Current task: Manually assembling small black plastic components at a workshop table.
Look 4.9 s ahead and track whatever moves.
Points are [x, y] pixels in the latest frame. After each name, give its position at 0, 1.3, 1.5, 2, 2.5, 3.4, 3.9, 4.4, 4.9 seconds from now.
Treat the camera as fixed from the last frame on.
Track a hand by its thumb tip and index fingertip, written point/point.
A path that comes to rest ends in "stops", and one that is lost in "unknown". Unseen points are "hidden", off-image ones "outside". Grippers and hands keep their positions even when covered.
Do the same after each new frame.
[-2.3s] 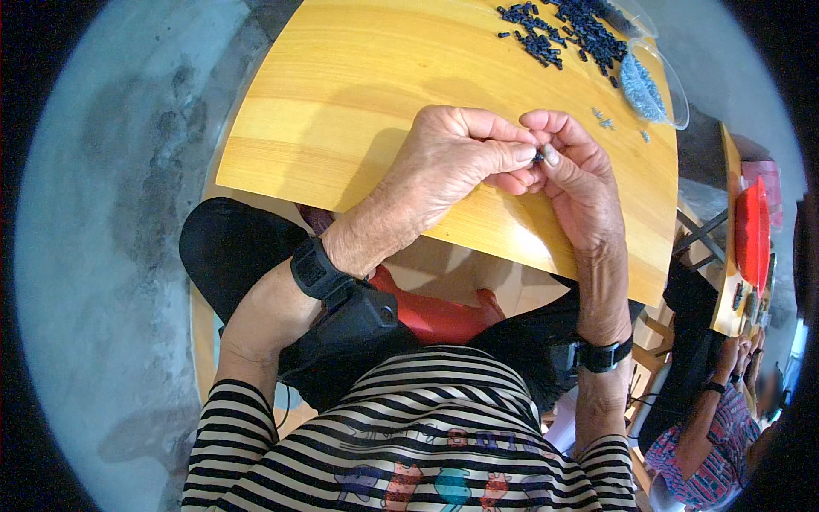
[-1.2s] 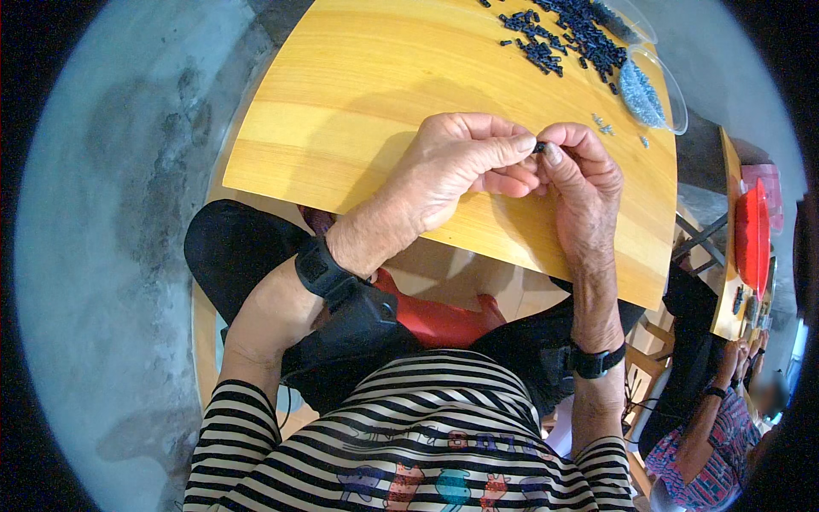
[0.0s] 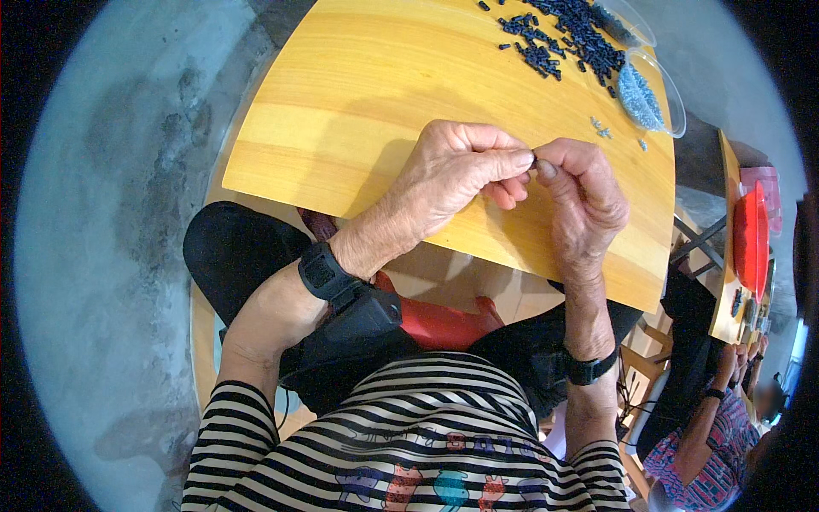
small black plastic part with blue-grey insert: [534, 161] [530, 165] [527, 167] [520, 148] [512, 148] [519, 143] [540, 170] [534, 167] [540, 170]
small black plastic sleeve: hidden hidden hidden hidden hidden [551, 122] [560, 161] [551, 161] [548, 163]
left hand: [527, 156]/[530, 168] [524, 161]/[526, 172] [521, 163]/[522, 176] [513, 151]/[518, 157] [503, 151]/[510, 159] [509, 149]/[516, 153] [529, 173]/[532, 174] [523, 173]/[526, 174] [531, 174]/[532, 179]
right hand: [539, 166]/[545, 157] [543, 172]/[544, 162] [540, 176]/[540, 164] [560, 130]/[559, 118] [552, 66]/[551, 57] [560, 114]/[537, 99] [576, 159]/[553, 140] [562, 158]/[543, 139] [559, 161]/[546, 140]

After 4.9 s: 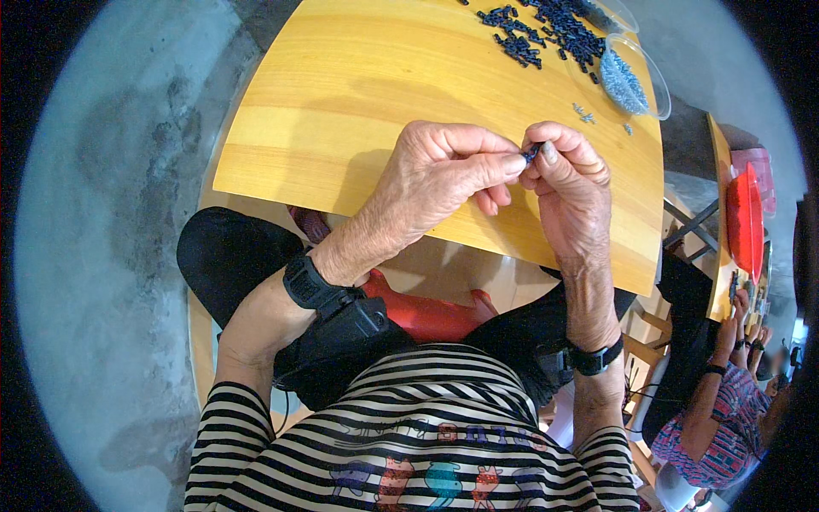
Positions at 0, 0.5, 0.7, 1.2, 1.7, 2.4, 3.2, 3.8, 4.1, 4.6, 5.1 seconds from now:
small black plastic part with blue-grey insert: [526, 157] [528, 158] [527, 159] [529, 154] [535, 147] [537, 145] [530, 134] [531, 121] [533, 123] [535, 129] [529, 130]
small black plastic sleeve: [534, 151] [533, 154] [532, 155] [533, 152] [539, 142] [541, 138] [534, 131] [534, 126] [536, 131] [529, 141] hidden
left hand: [517, 162]/[519, 167] [519, 161]/[524, 168] [519, 162]/[525, 170] [524, 153]/[526, 168] [526, 150]/[529, 160] [528, 147]/[535, 158] [523, 140]/[525, 148] [520, 124]/[526, 135] [518, 129]/[527, 138] [521, 122]/[530, 144] [521, 143]/[523, 151]
right hand: [544, 148]/[531, 129] [539, 154]/[527, 137] [536, 154]/[527, 139] [533, 151]/[523, 133] [543, 140]/[535, 120] [546, 136]/[545, 116] [532, 128]/[529, 115] [524, 153]/[532, 105] [510, 158]/[526, 106] [516, 154]/[533, 109] [500, 165]/[523, 113]

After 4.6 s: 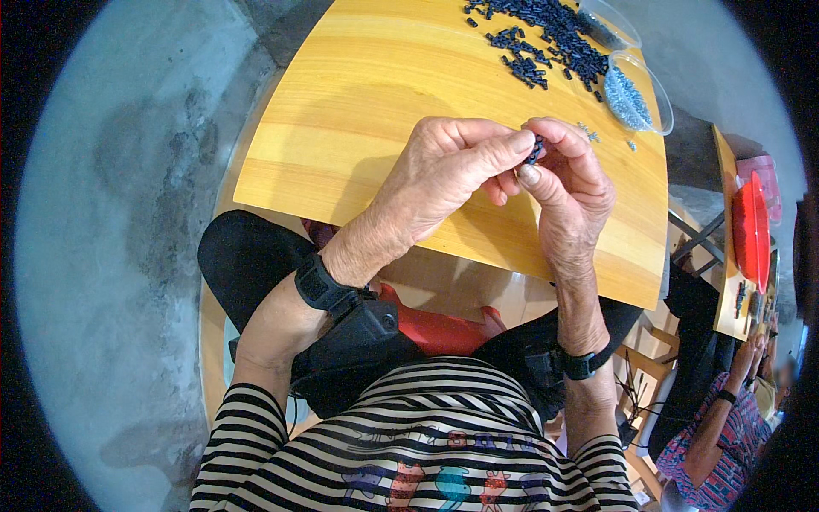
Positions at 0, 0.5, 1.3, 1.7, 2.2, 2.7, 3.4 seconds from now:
small black plastic part with blue-grey insert: [536, 146] [531, 147] hidden hidden [542, 164] [538, 169] hidden
left hand: [522, 139]/[532, 161] [523, 160]/[526, 168] [528, 181]/[526, 181] [530, 178]/[529, 182] [535, 181]/[529, 184] [525, 181]/[523, 173] [500, 163]/[499, 164]
right hand: [518, 170]/[534, 127] [504, 181]/[525, 131] [513, 180]/[527, 147] [519, 179]/[531, 147] [510, 186]/[539, 129] [520, 189]/[544, 167] [506, 174]/[530, 169]

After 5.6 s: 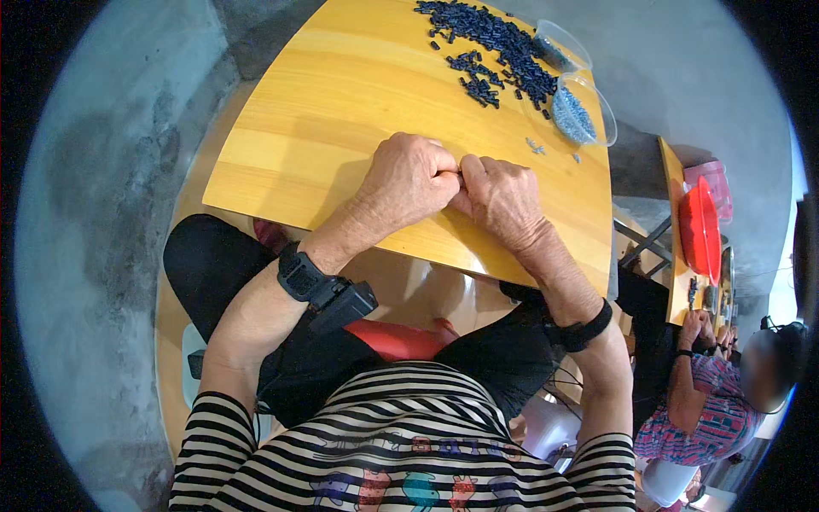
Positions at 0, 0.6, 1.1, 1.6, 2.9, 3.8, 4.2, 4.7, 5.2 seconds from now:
black plastic connector piece: hidden hidden hidden hidden [473, 97] [437, 136] [451, 146] stops
small black plastic sleeve: hidden hidden hidden hidden hidden [521, 116] [521, 116] [521, 116] [516, 95]
left hand: [445, 173]/[444, 174] [443, 174]/[437, 177] [480, 193]/[473, 190] [470, 172]/[466, 171] [471, 170]/[468, 168] [442, 141]/[444, 126] [438, 139]/[445, 129] [436, 145]/[441, 141] [438, 147]/[442, 144]
right hand: [448, 187]/[474, 178] [447, 191]/[465, 180] [489, 197]/[484, 173] [629, 217]/[630, 209] [481, 100]/[482, 94] [452, 147]/[449, 139] [461, 156]/[459, 138] [539, 134]/[541, 125] [525, 119]/[530, 119]

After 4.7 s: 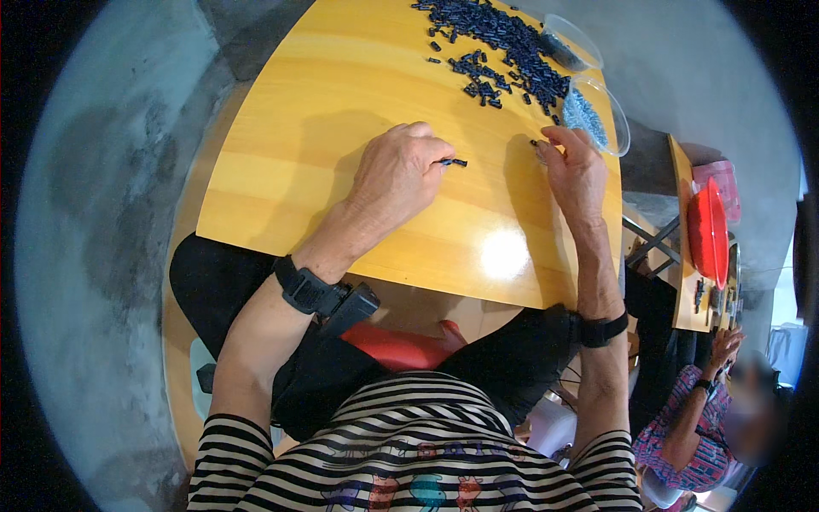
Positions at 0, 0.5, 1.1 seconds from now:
small black plastic sleeve: [534, 143] [529, 116] [522, 86]
right hand: [550, 144]/[552, 133] [534, 124]/[539, 124] [540, 94]/[536, 88]

